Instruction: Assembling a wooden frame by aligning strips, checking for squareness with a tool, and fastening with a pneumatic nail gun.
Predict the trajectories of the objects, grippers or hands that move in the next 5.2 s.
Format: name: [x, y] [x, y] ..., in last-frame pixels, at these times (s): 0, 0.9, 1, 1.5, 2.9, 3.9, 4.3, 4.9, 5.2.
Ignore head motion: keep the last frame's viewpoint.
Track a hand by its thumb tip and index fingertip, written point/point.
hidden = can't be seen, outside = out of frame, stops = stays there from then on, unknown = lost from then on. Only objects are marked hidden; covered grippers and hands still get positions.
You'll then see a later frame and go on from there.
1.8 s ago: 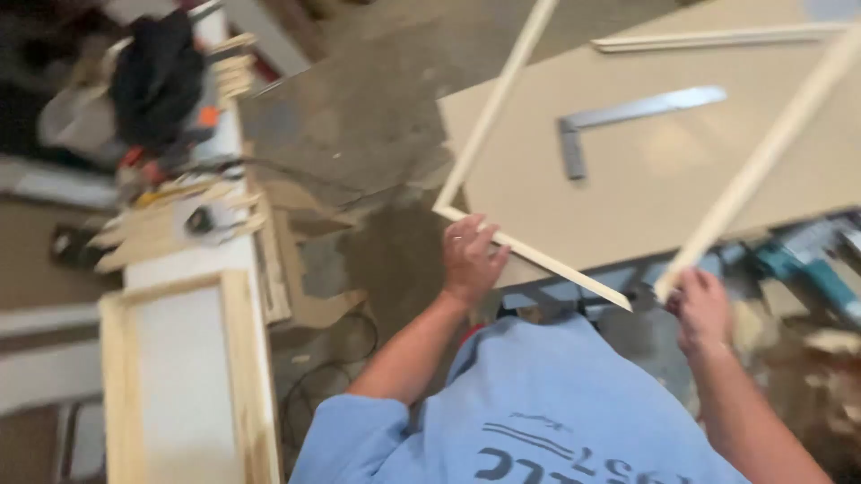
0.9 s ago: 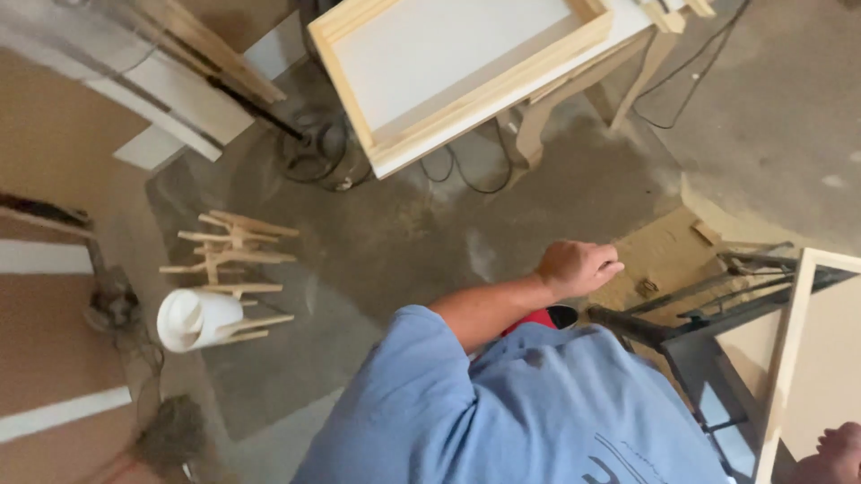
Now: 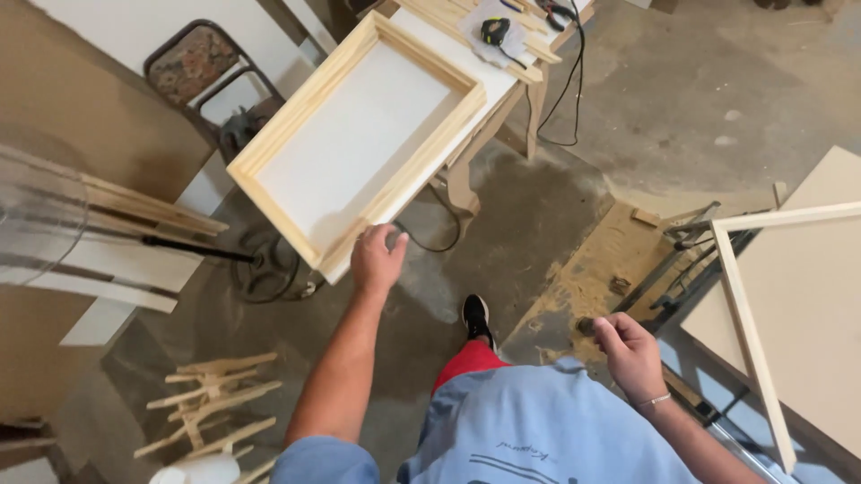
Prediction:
rectangular wooden frame: [357, 138] [364, 135] [366, 124] [359, 94] [336, 102] [328, 27] [349, 43] [299, 106] [297, 102]
left hand: [404, 238]/[396, 233] [411, 171]/[403, 164] [410, 170]/[402, 164] [396, 126]/[389, 129] [212, 216]/[230, 218] [204, 181]/[197, 174] [218, 191]/[223, 191] [207, 214]/[218, 223] [207, 213]/[215, 219]
right hand: [597, 322]/[598, 344] [489, 108]/[495, 100] [487, 99]/[491, 89] [463, 40]/[461, 37] outside outside outside outside/[422, 2] outside

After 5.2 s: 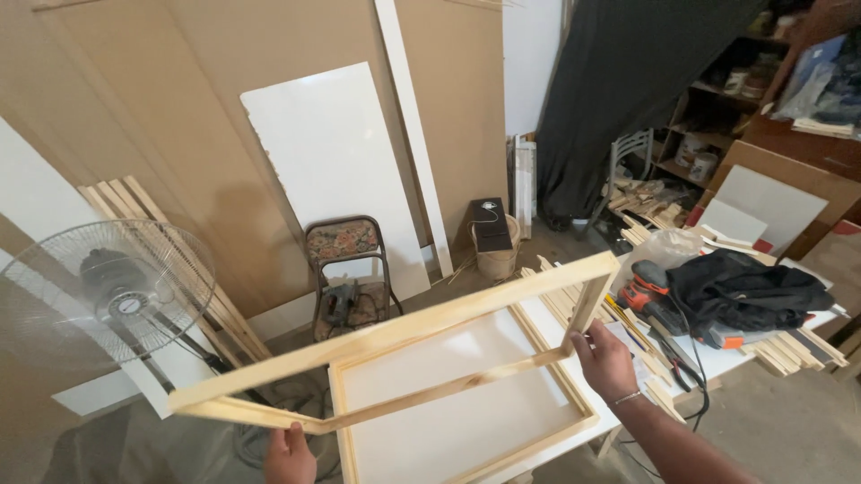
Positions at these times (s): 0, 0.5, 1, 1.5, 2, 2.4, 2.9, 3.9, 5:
rectangular wooden frame: [424, 350] [437, 351] [395, 409] [386, 384] [467, 343] [496, 340] [454, 386] [459, 392] [491, 403]
left hand: [292, 420]/[292, 422] [292, 438]/[304, 462] [294, 477]/outside outside [346, 464]/[345, 438] [403, 449]/[398, 403] [335, 458]/[338, 453] [353, 479]/outside [526, 462]/[522, 462]
right hand: [575, 336]/[582, 344] [568, 333]/[567, 347] [502, 429]/[472, 359] [469, 383]/[455, 332] [596, 352]/[596, 352] [595, 361]/[591, 359] [574, 363]/[580, 374] [574, 386]/[580, 382] outside

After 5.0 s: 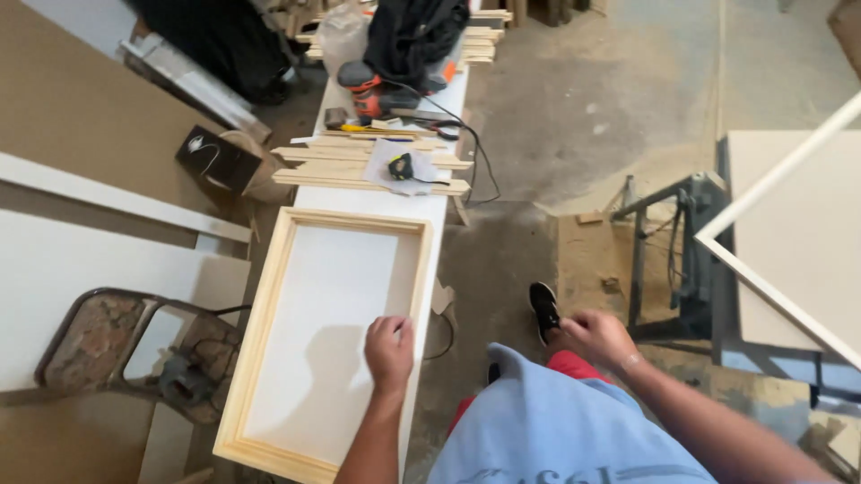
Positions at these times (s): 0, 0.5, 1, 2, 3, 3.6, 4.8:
L-shaped joined wooden strips: [740, 204] [740, 204] [740, 204] [745, 199] [785, 184] [782, 184] [802, 183]
left hand: [408, 323]/[405, 326] [613, 367]/[594, 372] [843, 420]/[820, 418] outside outside outside outside
right hand: [562, 325]/[570, 334] [762, 412]/[761, 431] outside outside outside outside outside

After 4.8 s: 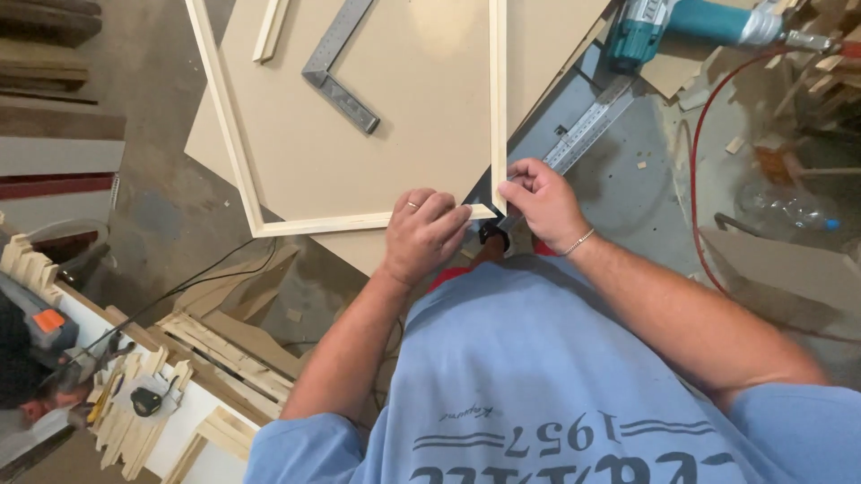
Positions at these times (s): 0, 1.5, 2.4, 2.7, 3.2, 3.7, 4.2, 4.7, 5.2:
L-shaped joined wooden strips: [242, 177] [239, 150] [241, 141] [240, 139] stops
long mitered wooden strip: [498, 60] [490, 93] [489, 92] [489, 94] [490, 93] [489, 94] [490, 95] [490, 92] [490, 100]
left hand: [469, 219]/[469, 214] [469, 194]/[469, 190] [475, 195]/[481, 176] [481, 201]/[481, 178] [480, 197]/[476, 180] [481, 193]/[477, 173] [483, 191]/[463, 185] stops
right hand: [502, 184]/[505, 173] [490, 165]/[500, 161] stops

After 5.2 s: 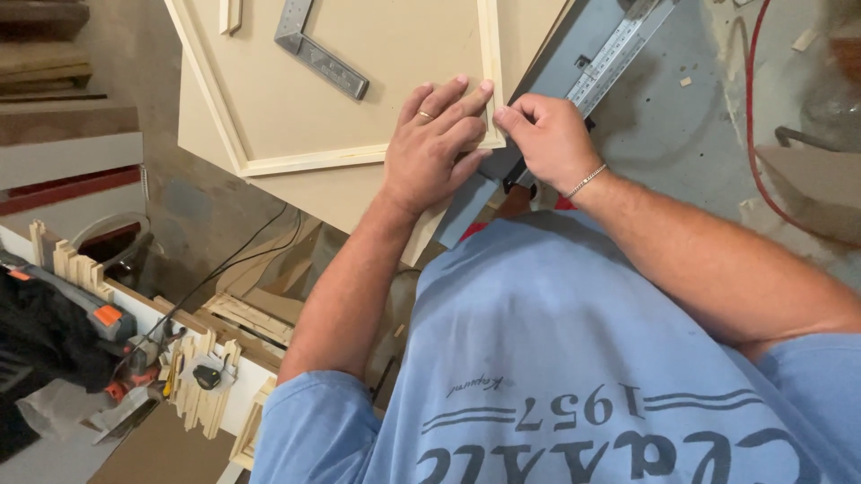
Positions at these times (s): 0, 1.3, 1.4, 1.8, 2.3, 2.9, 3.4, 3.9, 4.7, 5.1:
L-shaped joined wooden strips: [219, 116] [213, 132] [214, 136] [214, 138] [209, 125] [218, 149] [220, 155] [214, 137] [207, 128] [216, 119]
left hand: [492, 143]/[470, 140] [485, 150]/[494, 103] [485, 148]/[494, 104] [490, 151]/[494, 103] [486, 149]/[495, 103] [478, 146]/[481, 89] [479, 142]/[479, 94] [480, 154]/[484, 93] [479, 150]/[486, 100] [481, 148]/[491, 101]
right hand: [499, 110]/[515, 135] [530, 142]/[497, 136] [525, 142]/[490, 138] [529, 155]/[498, 149] [529, 160]/[502, 155] [518, 134]/[490, 139] [510, 146]/[482, 144] [510, 112]/[508, 107] [516, 127]/[497, 115] [539, 148]/[513, 140]

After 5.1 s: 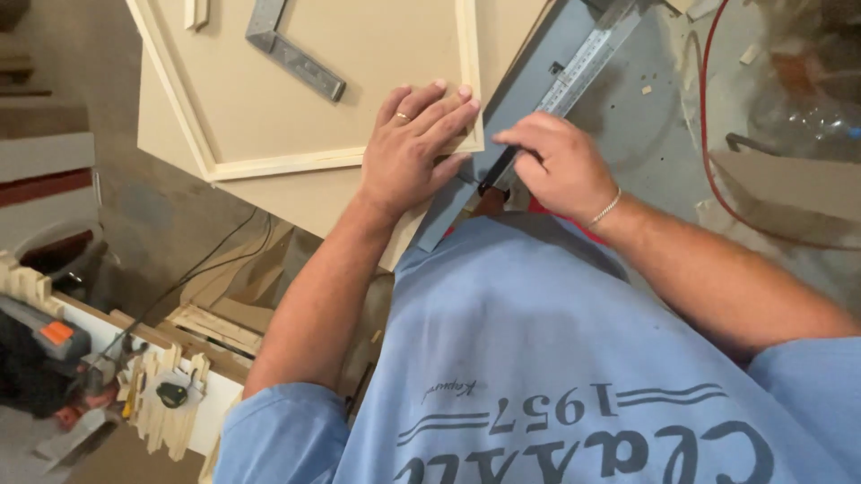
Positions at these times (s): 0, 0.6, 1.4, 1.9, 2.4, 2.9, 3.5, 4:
L-shaped joined wooden strips: [187, 121] [224, 94] [188, 104] [176, 110] [181, 97] [201, 98] [268, 81] [277, 77]
long mitered wooden strip: [465, 27] outside [461, 2] outside outside outside [469, 12] [465, 16]
teal pneumatic nail gun: hidden hidden hidden outside outside [711, 143] [635, 142] [626, 143]
left hand: [464, 154]/[475, 107] [470, 154]/[476, 109] [472, 153]/[478, 109] [458, 153]/[471, 112] [465, 151]/[474, 114] [469, 142]/[479, 112] [465, 136]/[480, 110] [461, 137]/[477, 112]
right hand: [521, 154]/[496, 146] [495, 183]/[479, 166] [516, 128]/[535, 139] outside outside [651, 182]/[674, 125] [593, 173]/[568, 166] [587, 175]/[561, 163]

